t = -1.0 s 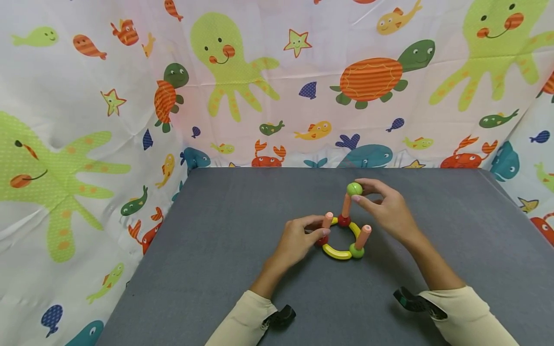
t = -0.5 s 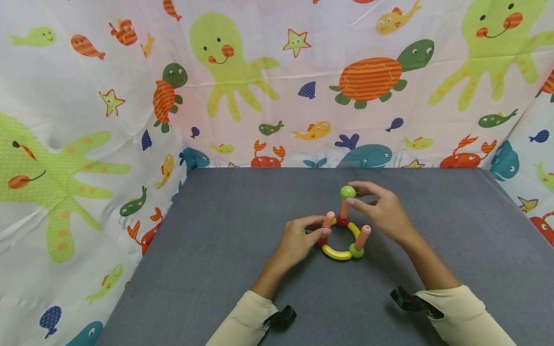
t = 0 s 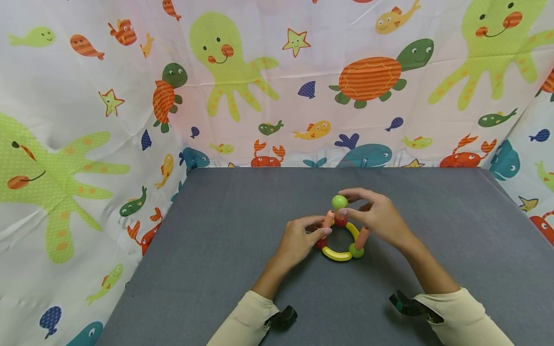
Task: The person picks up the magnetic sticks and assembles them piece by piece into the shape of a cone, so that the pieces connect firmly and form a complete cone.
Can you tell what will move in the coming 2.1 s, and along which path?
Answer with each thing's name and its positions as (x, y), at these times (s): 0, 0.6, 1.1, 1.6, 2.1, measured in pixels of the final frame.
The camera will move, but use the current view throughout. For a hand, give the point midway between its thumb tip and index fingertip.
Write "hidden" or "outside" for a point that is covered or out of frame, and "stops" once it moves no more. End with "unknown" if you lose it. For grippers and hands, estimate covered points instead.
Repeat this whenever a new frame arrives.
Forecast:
pink magnetic stick: (362, 237) (362, 237) (362, 237) (362, 237) (355, 229)
right hand: (341, 203) (339, 206) (364, 219) (357, 245) (354, 237)

